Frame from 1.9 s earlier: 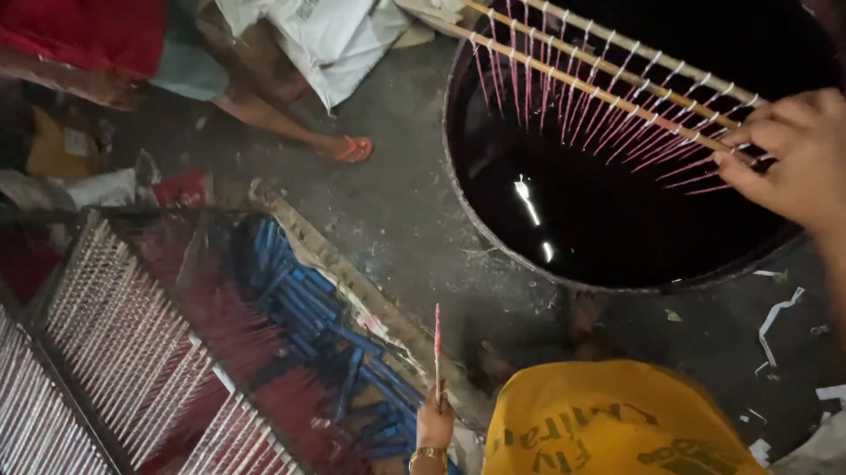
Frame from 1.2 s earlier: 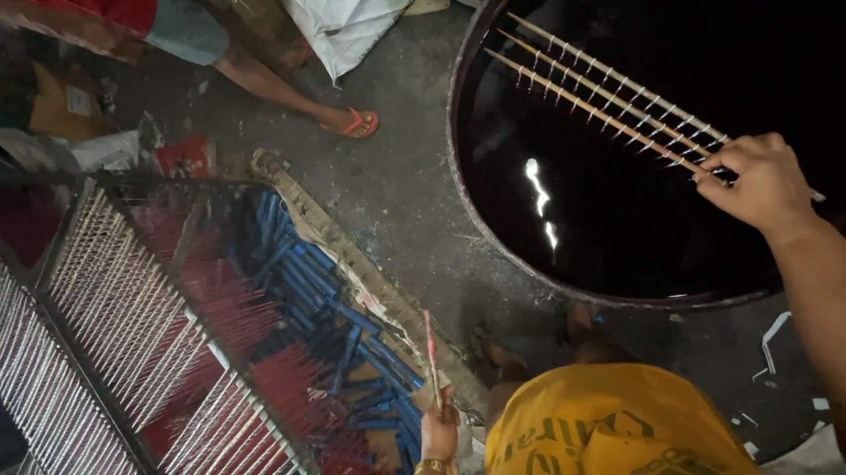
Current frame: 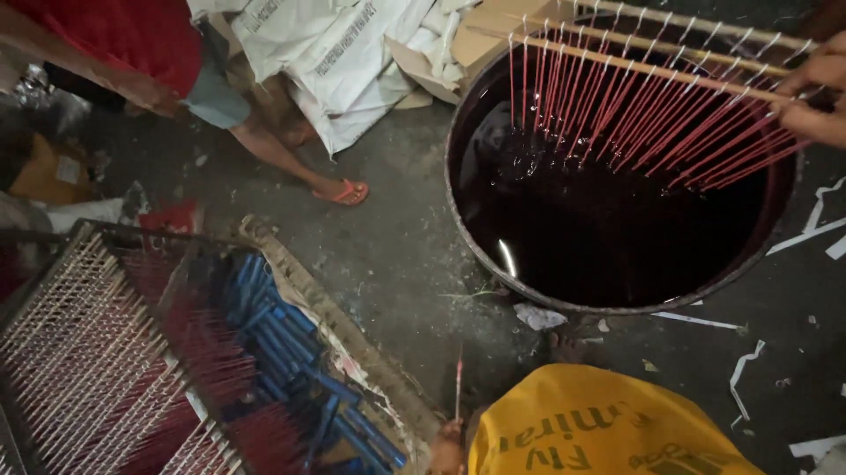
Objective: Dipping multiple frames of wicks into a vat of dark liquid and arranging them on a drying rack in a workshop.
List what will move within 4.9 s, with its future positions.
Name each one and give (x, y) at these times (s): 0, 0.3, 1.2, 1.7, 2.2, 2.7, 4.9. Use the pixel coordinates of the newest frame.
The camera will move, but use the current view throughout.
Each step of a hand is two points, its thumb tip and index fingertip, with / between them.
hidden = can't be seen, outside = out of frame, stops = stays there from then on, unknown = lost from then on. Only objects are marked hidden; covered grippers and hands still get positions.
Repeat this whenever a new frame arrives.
wooden stick with pink wax-coated tip: (459, 385) (444, 376) (453, 379) (445, 386) (544, 239) (639, 176) (385, 360)
bunch of three wooden rods with hanging wicks: (654, 73) (685, 76) (565, 147) (568, 165) (609, 106) (630, 77) hidden
left hand: (465, 441)/(466, 410) (445, 422)/(450, 408) (445, 430)/(455, 422) (440, 434)/(443, 437) (504, 301)/(514, 284) (578, 247)/(579, 222) (389, 425)/(398, 420)
right hand: (779, 110)/(785, 90) (781, 100)/(767, 72) (644, 205)/(647, 196) (632, 216)/(634, 207) (732, 154)/(736, 139) (768, 129)/(772, 114) unknown

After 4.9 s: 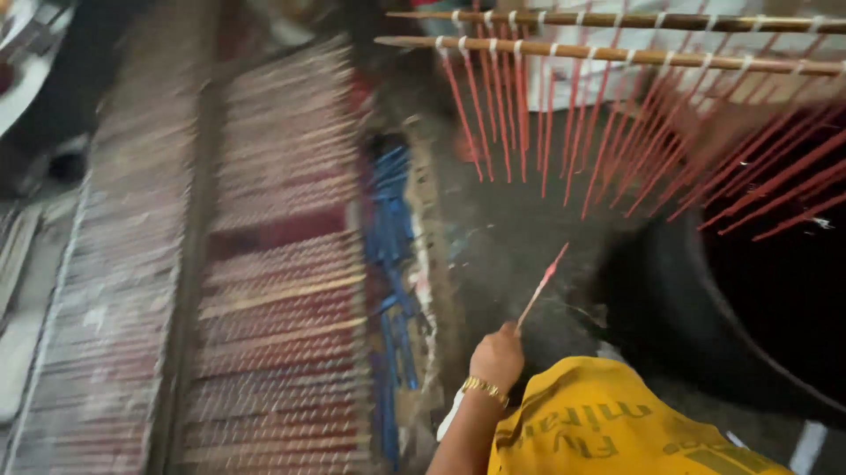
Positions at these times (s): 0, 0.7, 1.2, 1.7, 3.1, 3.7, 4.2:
wooden stick with pink wax-coated tip: (542, 285) (319, 374) (291, 361) (306, 335) (328, 335) stops
bunch of three wooden rods with hanging wicks: hidden hidden (274, 181) (244, 208) (289, 213) (288, 223) (288, 223)
left hand: (512, 336)/(516, 339) (343, 434)/(346, 411) (321, 404)/(323, 389) (334, 373)/(338, 363) (354, 360)/(356, 355) stops

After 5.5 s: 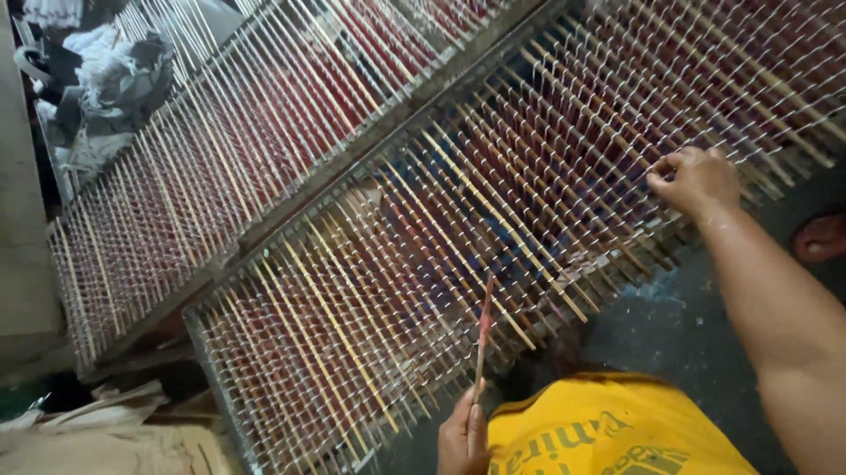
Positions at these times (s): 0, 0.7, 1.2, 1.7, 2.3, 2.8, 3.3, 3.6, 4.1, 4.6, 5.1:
wooden stick with pink wax-coated tip: (485, 330) (365, 305) (373, 246) outside outside outside outside outside outside outside outside
bunch of three wooden rods with hanging wicks: (621, 121) (775, 30) (772, 407) outside outside outside outside outside outside outside outside
left hand: (477, 399)/(482, 381) (380, 378)/(391, 353) (444, 330)/(471, 316) outside outside outside outside outside outside outside outside
right hand: (649, 176)/(658, 179) outside unknown

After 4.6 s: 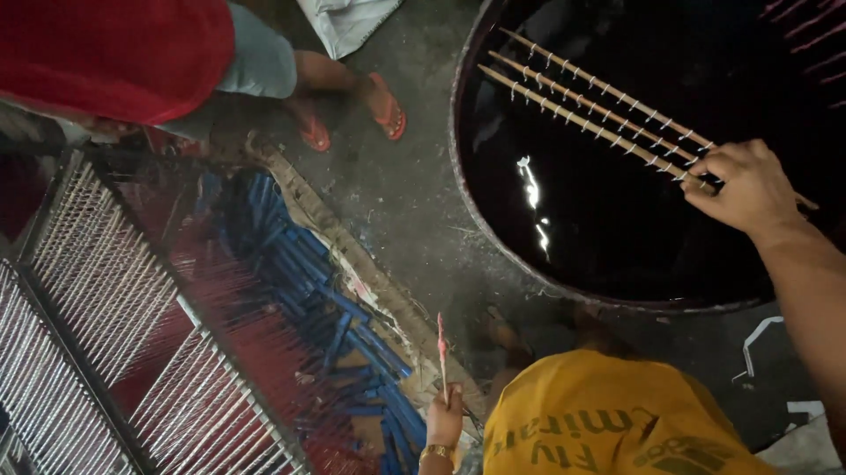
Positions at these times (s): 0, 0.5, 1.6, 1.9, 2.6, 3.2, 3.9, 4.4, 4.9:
wooden stick with pink wax-coated tip: (443, 356) (421, 314) (464, 183) (402, 182) (560, 318) (457, 288) (457, 309) (440, 320) (399, 285)
bunch of three wooden rods with hanging wicks: (601, 111) (637, 83) (687, 75) (676, 89) (647, 122) (599, 120) (589, 127) (583, 129) (665, 89)
left hand: (457, 388)/(465, 390) (431, 353)/(441, 355) (425, 261)/(423, 218) (381, 275)/(374, 240) (471, 378)/(487, 346) (423, 369)/(430, 338) (438, 386)/(439, 356) (420, 397)/(423, 367) (396, 368)/(398, 336)
right hand: (687, 188)/(693, 175) (760, 166)/(768, 155) outside outside outside (710, 243)/(730, 231) (657, 214)/(661, 206) (653, 216)/(662, 206) (795, 201)/(824, 187)

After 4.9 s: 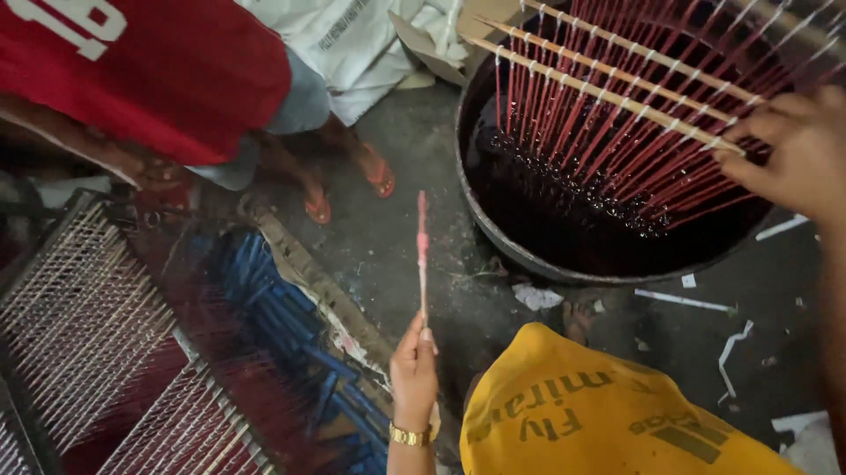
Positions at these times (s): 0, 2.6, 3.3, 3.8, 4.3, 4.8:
wooden stick with pink wax-coated tip: (423, 259) outside outside outside outside outside
bunch of three wooden rods with hanging wicks: (615, 90) (84, 381) (75, 424) (133, 420) (156, 416) (157, 418)
left hand: (424, 334)/(422, 310) outside outside outside outside outside
right hand: (716, 151)/(731, 141) (78, 328)/(69, 321) (98, 382)/(98, 370) (161, 390)/(158, 375) (187, 382)/(186, 370) (162, 373)/(164, 367)

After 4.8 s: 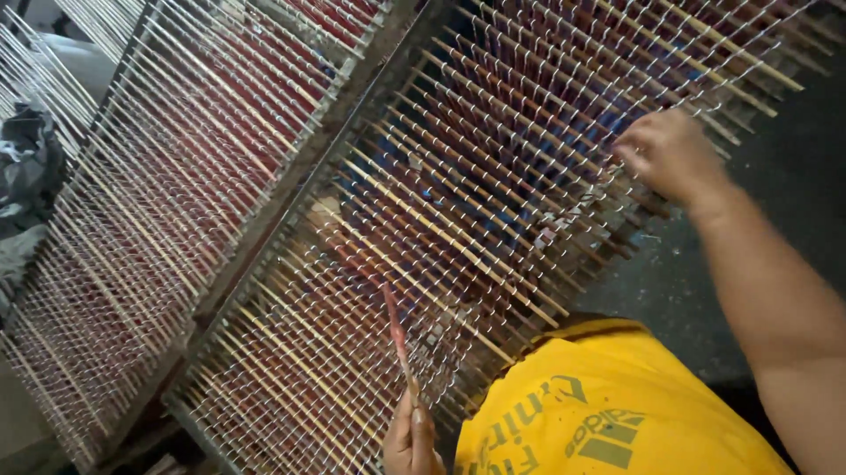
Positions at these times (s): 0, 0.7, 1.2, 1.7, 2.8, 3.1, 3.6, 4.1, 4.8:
wooden stick with pink wax-coated tip: (399, 340) (405, 341) (406, 343) (403, 349) (420, 352) (415, 341) (352, 357) outside outside
bunch of three wooden rods with hanging wicks: hidden hidden hidden (584, 75) (562, 71) (571, 38) (709, 15) outside outside
left hand: (418, 409)/(409, 384) (422, 410)/(414, 382) (422, 411)/(416, 381) (422, 420)/(412, 390) (429, 422)/(419, 390) (418, 417)/(414, 382) (372, 440)/(379, 410) outside outside
right hand: (618, 156)/(621, 147) (695, 129)/(688, 113) (661, 140)/(646, 121) (674, 126)/(657, 110) (617, 125)/(632, 116) (636, 108)/(659, 84) outside outside outside

